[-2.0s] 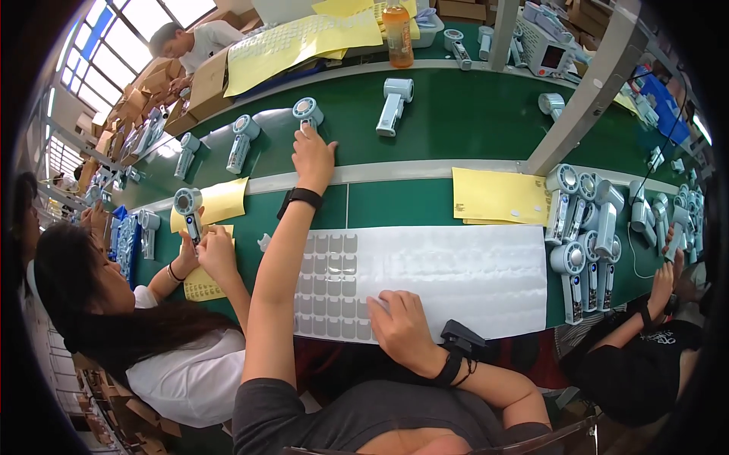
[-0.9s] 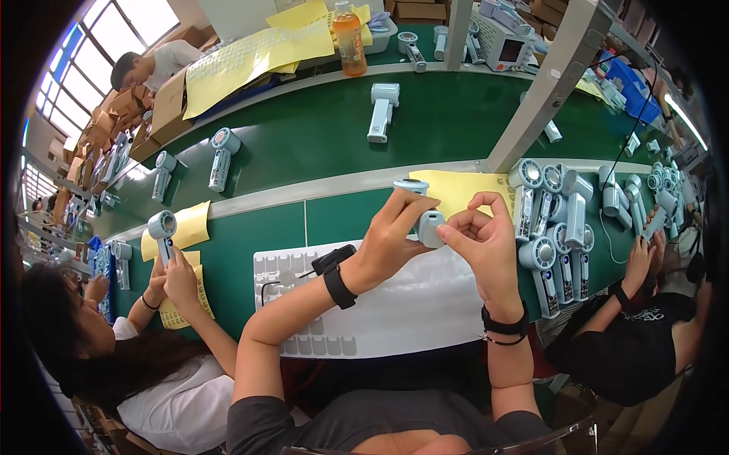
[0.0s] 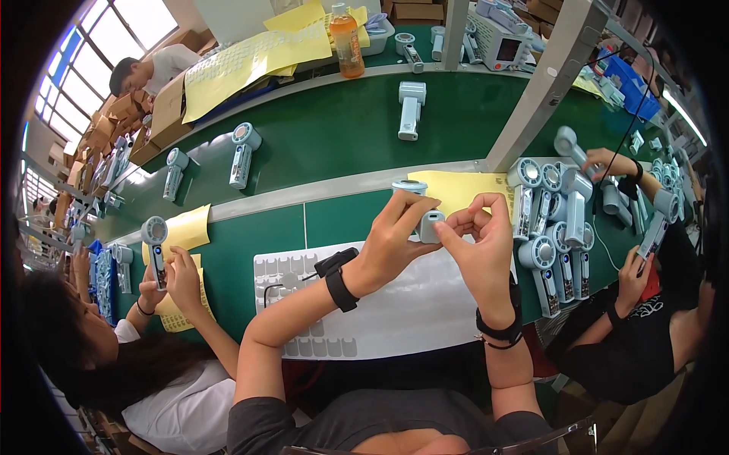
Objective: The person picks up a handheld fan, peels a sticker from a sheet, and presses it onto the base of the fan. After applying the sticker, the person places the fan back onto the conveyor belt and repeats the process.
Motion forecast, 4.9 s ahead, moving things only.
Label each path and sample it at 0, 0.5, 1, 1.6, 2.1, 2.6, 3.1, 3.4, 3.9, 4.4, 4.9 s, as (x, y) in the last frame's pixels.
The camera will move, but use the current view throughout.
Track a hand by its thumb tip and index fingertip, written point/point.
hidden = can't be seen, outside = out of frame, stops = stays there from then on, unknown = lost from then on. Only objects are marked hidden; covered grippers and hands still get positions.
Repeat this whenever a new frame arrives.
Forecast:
light blue handheld fan: (425, 216) (440, 219) (418, 148) (361, 118) (402, 118) stops
light blue handheld fan: (243, 154) (243, 154) (243, 154) (243, 154) (294, 132) (365, 189) (415, 221) (412, 219) stops
small gray sticker: hidden hidden hidden hidden (347, 350) (392, 290) (420, 228) stops
left hand: (440, 238)/(437, 205) (440, 239)/(440, 199) (406, 187)/(425, 158) (381, 145)/(393, 128) (309, 159)/(284, 135) (378, 186)/(361, 165) (425, 229)/(409, 201) stops
right hand: (437, 225)/(469, 207) (442, 212)/(442, 203) (448, 209)/(441, 211) (360, 342)/(356, 334) (354, 348)/(356, 345) (404, 294)/(409, 287) (434, 229)/(459, 205) (431, 224)/(457, 204) (432, 224)/(457, 204) (428, 224)/(457, 204) (426, 220)/(450, 200)

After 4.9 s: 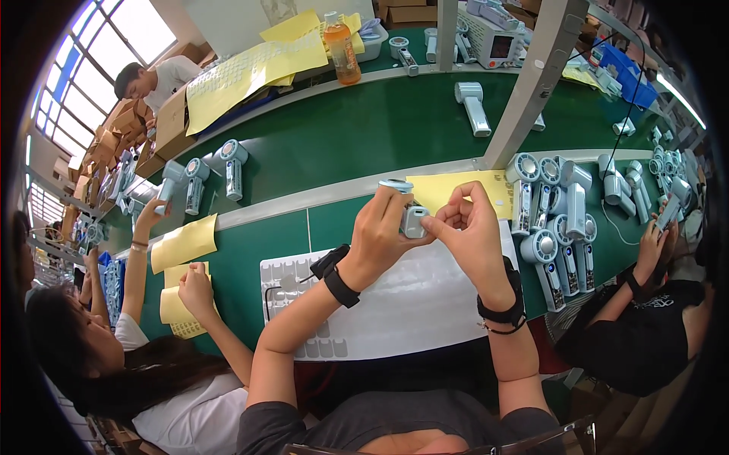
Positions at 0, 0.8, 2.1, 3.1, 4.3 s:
light blue handheld fan: (410, 214) (422, 202) (471, 107) stops
light blue handheld fan: (233, 167) (233, 167) (281, 138) (409, 227) (412, 230)
small gray sticker: (416, 224) (424, 210) hidden hidden hidden
small gray sticker: hidden hidden (315, 260) (420, 232) (427, 237)
left hand: (429, 228)/(411, 198) (427, 218)/(427, 179) (297, 167)/(275, 150) (429, 241)/(420, 205) (436, 245)/(429, 211)
right hand: (426, 220)/(449, 199) (433, 188)/(435, 200) (322, 267)/(323, 261) (435, 231)/(454, 202) (433, 232)/(461, 211)

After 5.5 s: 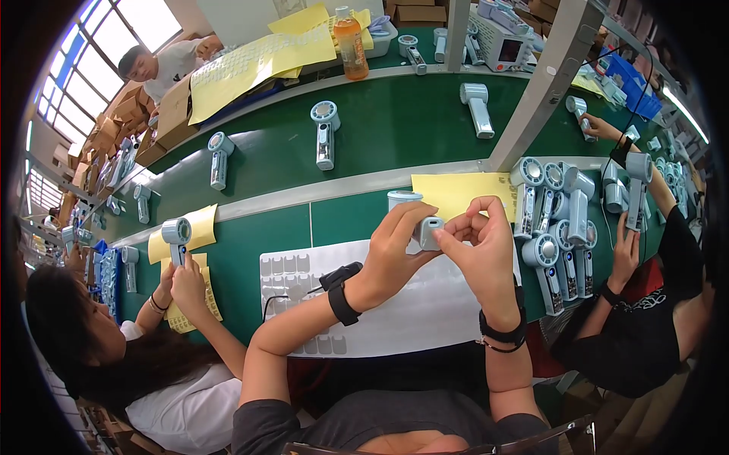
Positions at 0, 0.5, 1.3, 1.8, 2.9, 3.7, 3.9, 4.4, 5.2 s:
light blue handheld fan: (424, 227) (425, 225) (320, 121) (330, 122) (478, 110) stops
light blue handheld fan: (325, 133) (325, 133) (325, 133) (325, 133) (385, 173) (421, 229) stops
small gray sticker: hidden hidden hidden hidden (397, 280) (435, 241) (434, 242) (431, 242) (425, 243)
left hand: (437, 246)/(435, 212) (442, 246)/(438, 210) (346, 143)/(348, 138) (397, 149)/(360, 145) (394, 164)/(371, 139) (423, 254)/(439, 215) (424, 254)/(438, 216) unknown
right hand: (435, 233)/(466, 214) (443, 220)/(442, 206) (420, 235)/(417, 232) (332, 286)/(325, 273) (408, 280)/(413, 270) (443, 237)/(468, 211) (442, 238)/(468, 213) unknown

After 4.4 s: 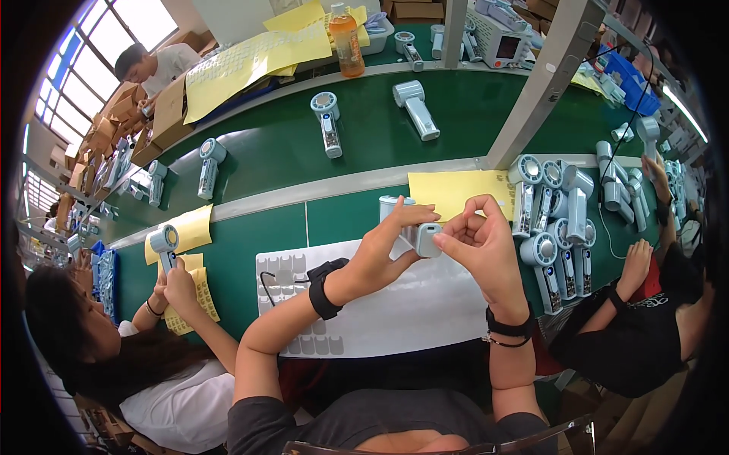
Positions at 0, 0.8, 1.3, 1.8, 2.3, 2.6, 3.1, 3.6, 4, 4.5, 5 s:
light blue handheld fan: (417, 232) (418, 234) (425, 244) (343, 137) (322, 131) (479, 115) stops
light blue handheld fan: (328, 123) (328, 123) (328, 123) (328, 123) (328, 123) (328, 123) (424, 102) (399, 160) (435, 213) (449, 253) (450, 254)
small gray sticker: hidden hidden hidden hidden hidden hidden (339, 313) (450, 290) (471, 269) (465, 268) (465, 266)

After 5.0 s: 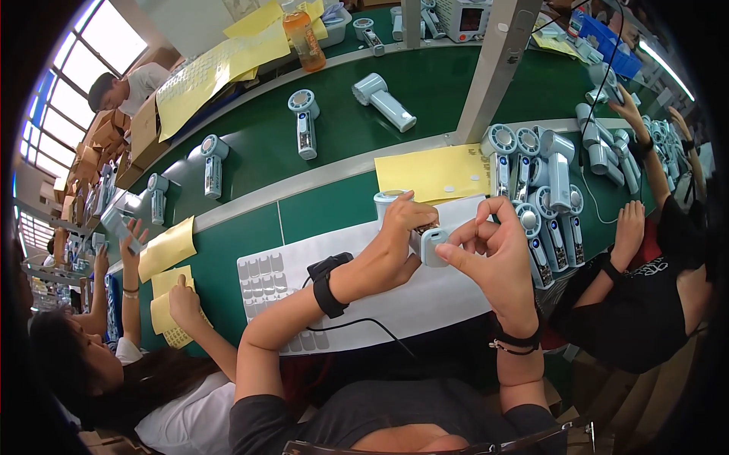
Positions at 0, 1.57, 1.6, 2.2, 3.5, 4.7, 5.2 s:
light blue handheld fan: (420, 238) (371, 149) (361, 139) (399, 82) stops
light blue handheld fan: (304, 123) (304, 123) (304, 123) (363, 100) (227, 377) (318, 335) (316, 321)
small gray sticker: hidden hidden hidden hidden (322, 339) (377, 299) (371, 296)
left hand: (419, 249)/(432, 221) (411, 209)/(409, 188) (400, 191)/(398, 175) (334, 160)/(326, 132) (298, 363)/(252, 330) (351, 354)/(368, 258) (363, 344)/(369, 258)
right hand: (439, 250)/(477, 222) (447, 210)/(458, 196) (451, 199)/(463, 189) (367, 134)/(378, 117) (335, 337)/(330, 327) (384, 297)/(414, 237) (377, 292)/(409, 245)

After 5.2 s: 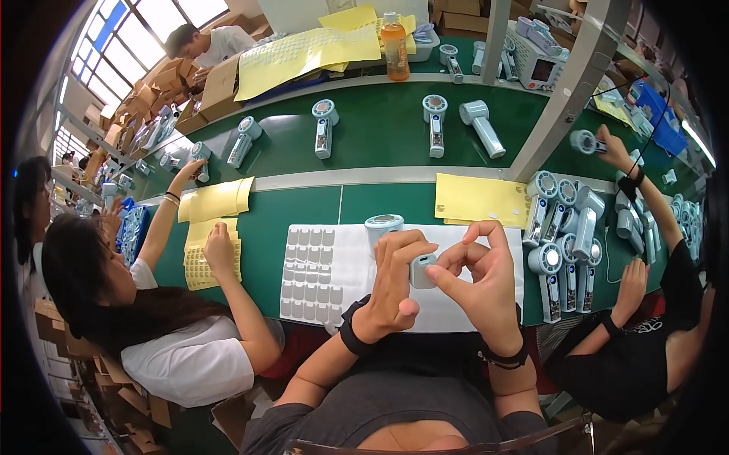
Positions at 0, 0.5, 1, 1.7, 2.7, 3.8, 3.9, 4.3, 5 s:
light blue handheld fan: (410, 258) (396, 207) (380, 133) (441, 130) stops
light blue handheld fan: (435, 124) (435, 124) (467, 128) (258, 302) (301, 254) (323, 256) (324, 257) (338, 209) (353, 122)
light blue handheld fan: (323, 127) (323, 127) (323, 127) (323, 127) (323, 127) (323, 127) (323, 127) (450, 118) (403, 167)
small gray sticker: hidden hidden hidden (329, 238) (339, 224) (342, 265) (344, 269) hidden hidden
left hand: (413, 305)/(429, 243) (435, 248)/(438, 223) (413, 168)/(428, 145) (288, 320)/(265, 285) (340, 271)/(307, 234) (372, 281)/(345, 243) (366, 285)/(340, 248) (395, 235)/(386, 203) (413, 184)/(366, 114)
right hand: (429, 271)/(463, 240) (461, 206)/(456, 208) (472, 147)/(471, 141) (343, 242)/(342, 234) (350, 218)/(354, 217) (349, 265)/(366, 231) (356, 261)/(374, 233) (451, 151)/(452, 143) (435, 159)/(422, 141)

